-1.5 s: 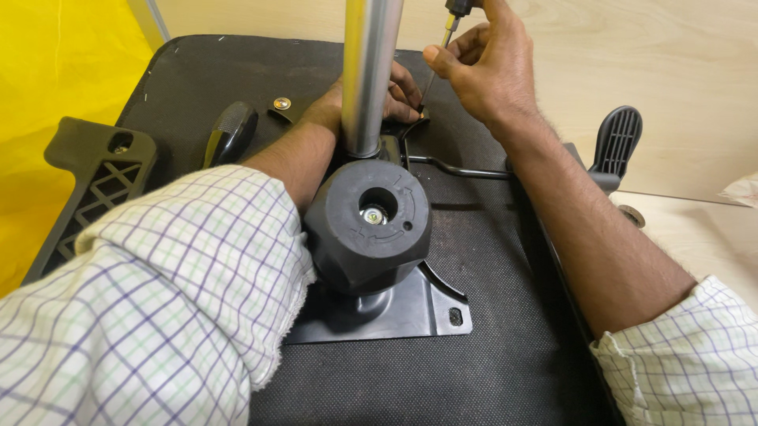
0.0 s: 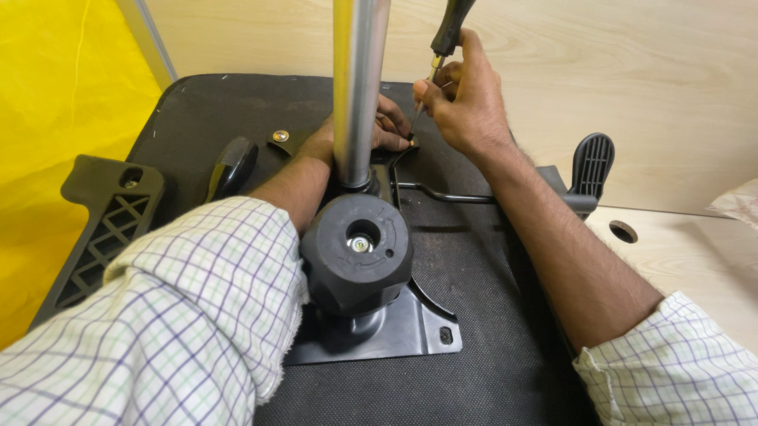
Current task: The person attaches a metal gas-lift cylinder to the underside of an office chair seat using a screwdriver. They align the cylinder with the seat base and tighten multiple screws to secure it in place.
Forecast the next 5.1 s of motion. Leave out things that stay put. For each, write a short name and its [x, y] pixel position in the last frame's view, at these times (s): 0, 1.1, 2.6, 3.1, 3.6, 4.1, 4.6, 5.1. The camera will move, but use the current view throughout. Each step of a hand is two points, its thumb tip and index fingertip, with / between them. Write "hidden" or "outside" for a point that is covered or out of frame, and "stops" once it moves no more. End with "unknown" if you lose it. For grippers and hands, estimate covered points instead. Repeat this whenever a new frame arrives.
right hand: [422, 81]/[447, 36] [414, 84]/[436, 52] [417, 92]/[429, 79] [415, 94]/[428, 83] [412, 89]/[423, 82] [416, 85]/[421, 69] [418, 87]/[422, 74] [419, 87]/[426, 80]

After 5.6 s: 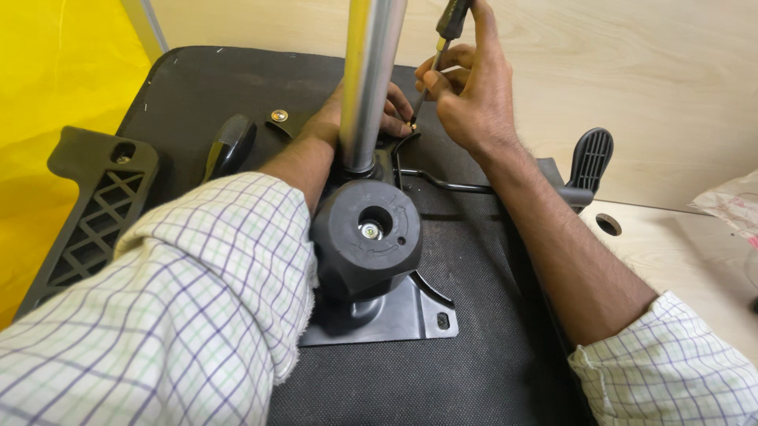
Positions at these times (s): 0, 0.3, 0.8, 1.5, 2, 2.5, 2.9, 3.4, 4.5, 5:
left hand: [409, 137]/[407, 115] [408, 138]/[408, 114] [411, 133]/[406, 113] [414, 130]/[417, 115] [414, 137]/[407, 118] [414, 135]/[412, 118] [415, 134]/[417, 119] [411, 137]/[407, 117] [412, 125]/[408, 98] [412, 132]/[413, 113]
right hand: [434, 72]/outside [434, 72]/[470, 5] [426, 64]/[459, 27] [432, 70]/[452, 21] [420, 66]/[439, 55] [433, 74]/[433, 59] [436, 72]/[450, 25] [420, 76]/[429, 66] [422, 76]/[437, 69] [431, 73]/[441, 41]

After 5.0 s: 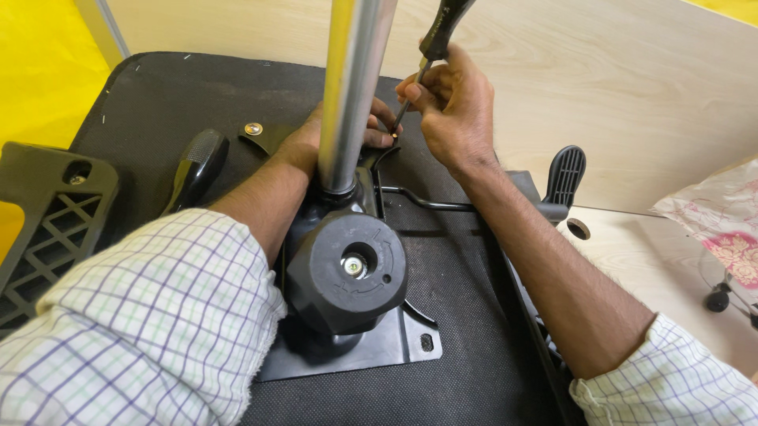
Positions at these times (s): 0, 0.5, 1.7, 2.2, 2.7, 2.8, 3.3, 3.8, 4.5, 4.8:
right hand: [413, 85]/[423, 53] [413, 87]/[450, 30] [404, 89]/[438, 36] [405, 90]/[418, 76] [409, 88]/[417, 76] [405, 88]/[419, 81] [405, 88]/[417, 76] [410, 88]/[416, 73] [401, 92]/[413, 78] [406, 93]/[411, 84]

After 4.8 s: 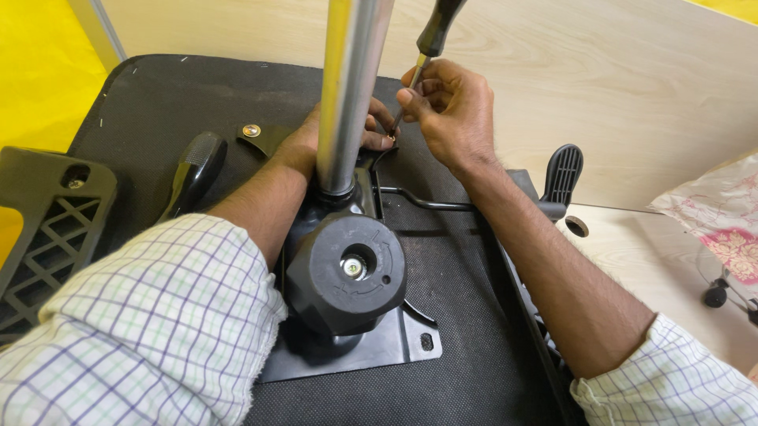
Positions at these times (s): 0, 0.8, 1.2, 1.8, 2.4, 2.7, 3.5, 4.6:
black-handled screwdriver: [425, 57] [426, 56] [450, 59] [450, 51] [439, 56] [435, 62] [426, 59] [433, 56]
left hand: [394, 148]/[391, 127] [403, 140]/[403, 128] [400, 145]/[397, 128] [406, 135]/[410, 127] [407, 137]/[393, 124] [408, 143]/[396, 128] [408, 134]/[399, 116] [400, 140]/[397, 129]
right hand: [404, 94]/[409, 84] [413, 91]/[419, 56] [428, 46]/[467, 21] [441, 42]/outside [420, 43]/outside [409, 49]/outside [398, 75]/[424, 54] [413, 76]/[432, 43]

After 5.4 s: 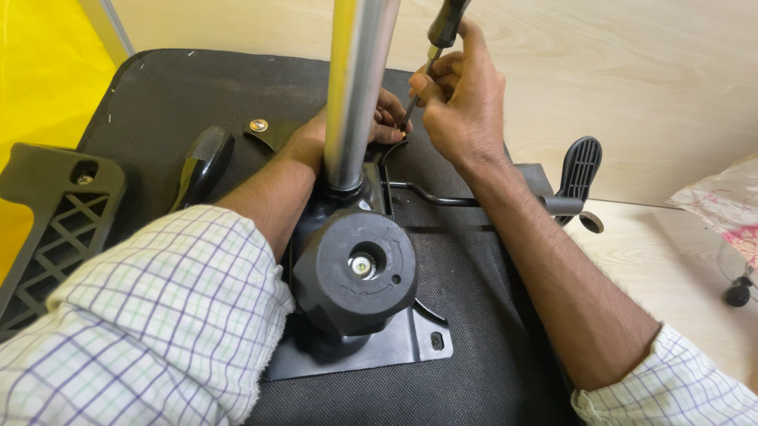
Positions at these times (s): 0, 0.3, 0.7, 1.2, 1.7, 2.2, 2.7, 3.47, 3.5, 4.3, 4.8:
right hand: [420, 77]/[445, 29] [423, 76]/[457, 28] [425, 73]/[459, 23] [418, 79]/[435, 53] [413, 77]/[430, 66] [415, 74]/[426, 68] [420, 79]/[419, 70] [412, 86]/[415, 79] [413, 86]/[415, 78] [407, 78]/[416, 79] [420, 84]/[426, 58]

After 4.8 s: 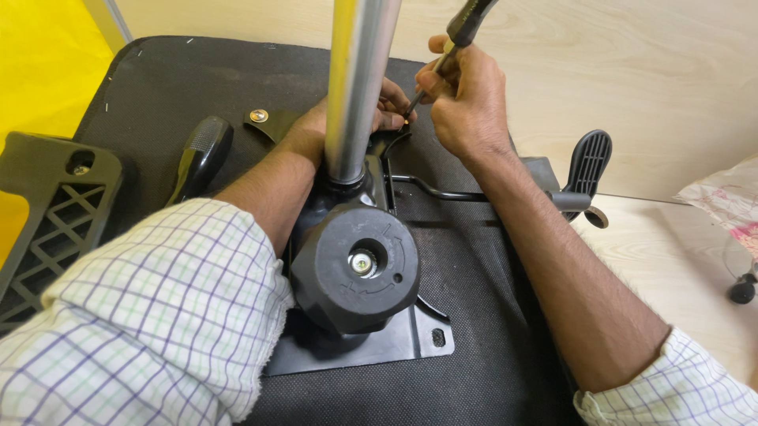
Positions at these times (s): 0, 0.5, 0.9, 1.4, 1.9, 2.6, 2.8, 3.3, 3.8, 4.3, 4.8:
right hand: [429, 74]/[435, 47] [413, 75]/[423, 60] [424, 72]/[453, 31] [422, 69]/[455, 22] [422, 64]/[446, 39] [418, 65]/[436, 57] [422, 72]/[437, 62] [430, 67]/[473, 17] [436, 67]/[470, 5] [438, 71]/[480, 11] [429, 74]/[473, 10]

